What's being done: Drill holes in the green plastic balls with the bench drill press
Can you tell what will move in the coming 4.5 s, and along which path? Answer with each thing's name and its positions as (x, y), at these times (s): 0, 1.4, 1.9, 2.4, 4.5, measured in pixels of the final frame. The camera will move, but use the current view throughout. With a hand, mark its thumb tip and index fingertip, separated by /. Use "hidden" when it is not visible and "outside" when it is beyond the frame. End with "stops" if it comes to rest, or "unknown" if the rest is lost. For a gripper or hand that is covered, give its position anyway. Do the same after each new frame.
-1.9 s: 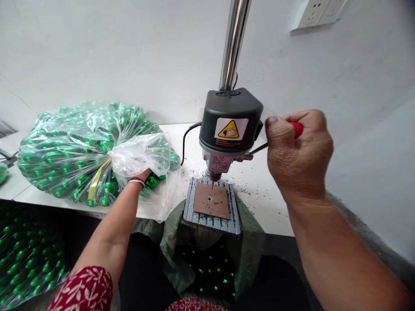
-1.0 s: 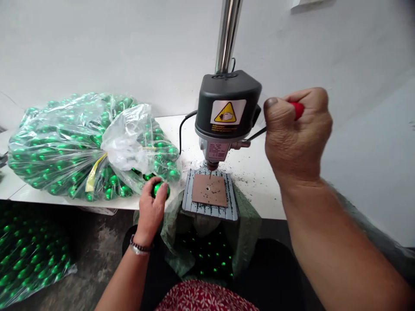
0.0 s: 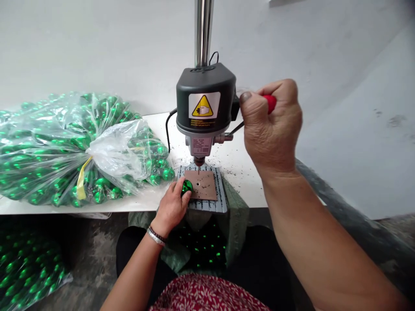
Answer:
drill press feed lever with red knob: (267, 105) (265, 105) (267, 116) (264, 143) (262, 90)
shiny green plastic ball: (186, 188) (195, 181) (199, 181) (199, 181) hidden
left hand: (188, 193)/(186, 179) (200, 187)/(199, 173) (203, 189)/(200, 173) (203, 189)/(199, 173) (153, 184)/(158, 175)
right hand: (248, 90)/(252, 103) (247, 89)/(251, 104) (247, 103)/(252, 113) (247, 135)/(251, 142) (244, 88)/(252, 97)

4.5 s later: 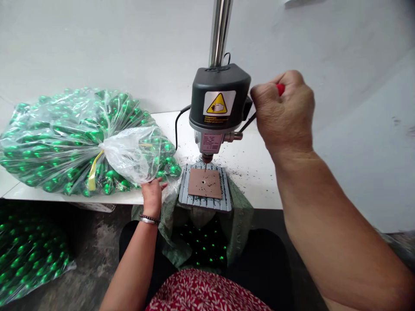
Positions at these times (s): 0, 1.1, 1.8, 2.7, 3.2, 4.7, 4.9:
shiny green plastic ball: hidden hidden (161, 168) (187, 185) (195, 179) (198, 175) (202, 178)
left hand: (160, 179)/(164, 171) (162, 158)/(165, 152) (161, 171)/(156, 167) (191, 186)/(186, 177) (200, 184)/(195, 173) (204, 180)/(202, 176) (204, 186)/(203, 170)
right hand: (258, 88)/(266, 98) (255, 95)/(261, 100) (256, 88)/(262, 100) (258, 88)/(267, 99) (258, 90)/(270, 99) (258, 89)/(275, 97) (259, 88)/(274, 97)

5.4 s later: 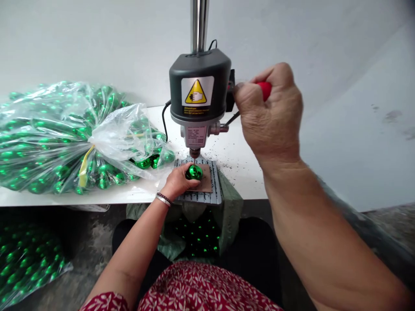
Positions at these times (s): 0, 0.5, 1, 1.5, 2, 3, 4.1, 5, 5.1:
drill press feed lever with red knob: (262, 92) (259, 126) (255, 137) (256, 138) (249, 154) (262, 102) (263, 104) stops
shiny green plastic ball: (195, 174) (195, 174) (195, 174) (195, 174) (195, 173) (201, 216) hidden hidden hidden
shiny green plastic ball: (167, 157) (167, 157) (167, 157) (167, 157) (167, 157) (167, 157) (162, 172) (179, 175) (180, 175)
left hand: (198, 183)/(197, 169) (198, 183)/(195, 168) (199, 183)/(196, 170) (199, 183)/(197, 171) (199, 183)/(197, 172) (193, 219)/(199, 195) (162, 176)/(161, 159) (183, 178)/(179, 165) (185, 179)/(181, 164)
right hand: (239, 83)/(251, 90) (245, 122)/(249, 127) (237, 127)/(238, 137) (234, 125)/(240, 140) (232, 144)/(234, 156) (239, 91)/(247, 110) (238, 97)/(246, 112) stops

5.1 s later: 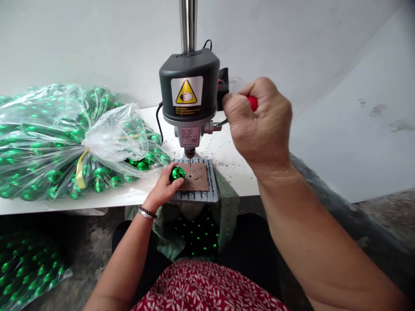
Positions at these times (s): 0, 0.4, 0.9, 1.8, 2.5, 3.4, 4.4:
drill press feed lever with red knob: (250, 104) (249, 104) (247, 87) (243, 66) (244, 66) (251, 111) (246, 137)
shiny green plastic ball: (177, 175) (184, 172) (184, 171) (187, 170) (188, 171) (191, 173) (191, 173)
left hand: (181, 179)/(178, 164) (186, 180)/(184, 167) (186, 179)/(185, 161) (192, 175)/(186, 163) (192, 180)/(187, 165) (195, 181)/(191, 166) (196, 181)/(190, 167)
right hand: (230, 94)/(238, 110) (229, 94)/(237, 110) (227, 76)/(242, 96) (225, 59)/(241, 73) (225, 59)/(242, 71) (228, 100)/(241, 113) (227, 126)/(232, 135)

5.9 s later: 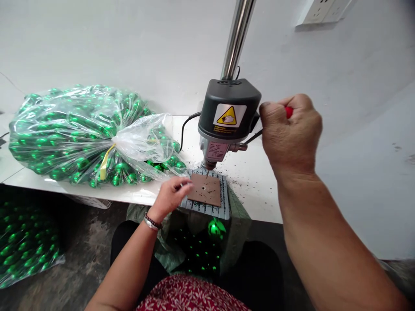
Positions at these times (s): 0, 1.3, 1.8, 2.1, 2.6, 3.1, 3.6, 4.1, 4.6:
drill press feed lever with red knob: (286, 113) (287, 113) (287, 112) (286, 112) (287, 113) (288, 116) (284, 146) (277, 163) (270, 175)
shiny green plastic ball: hidden (198, 189) (194, 185) (197, 179) (201, 183) (205, 184) stops
left hand: (189, 185)/(191, 182) (198, 192)/(199, 181) (199, 189)/(191, 175) (202, 182)/(196, 171) (204, 190)/(202, 177) (208, 192)/(206, 176) stops
right hand: (262, 105)/(271, 116) (266, 100)/(274, 115) (264, 102)/(277, 115) (264, 103)/(279, 115) (264, 103)/(279, 116) (263, 106)/(278, 118) (265, 134)/(270, 142) (260, 148)/(266, 156) (255, 162)/(259, 167)

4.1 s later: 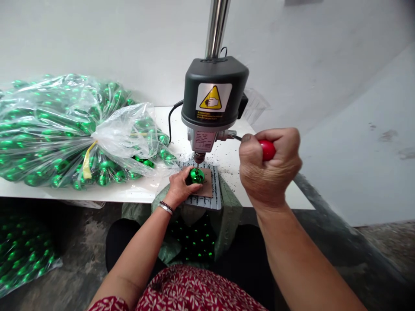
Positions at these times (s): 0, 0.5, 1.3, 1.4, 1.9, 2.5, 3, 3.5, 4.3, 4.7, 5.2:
drill press feed lever with red knob: (265, 149) (258, 163) (275, 93) (274, 93) (276, 94) (274, 95) stops
shiny green plastic ball: (196, 177) (196, 177) (197, 206) (197, 206) hidden hidden hidden hidden hidden hidden hidden
shiny green plastic ball: hidden hidden hidden hidden (169, 159) (174, 177) (187, 179) (191, 177) (192, 174) (191, 174) (196, 176)
left hand: (200, 185)/(197, 170) (200, 186)/(196, 169) (180, 184)/(180, 178) (160, 171)/(164, 170) (170, 168)/(173, 158) (168, 175)/(174, 173) (190, 182)/(187, 172) (193, 184)/(195, 168) (193, 182)/(193, 167) (195, 181)/(193, 167) (200, 183)/(198, 167)
right hand: (247, 135)/(254, 143) (242, 150)/(247, 155) (250, 77)/(259, 101) (250, 73)/(260, 100) (254, 79)/(262, 101) (252, 77)/(260, 98) (254, 82)/(266, 98) (254, 83)/(268, 98) (252, 84)/(268, 98) (254, 83)/(268, 97) (250, 85)/(263, 99)

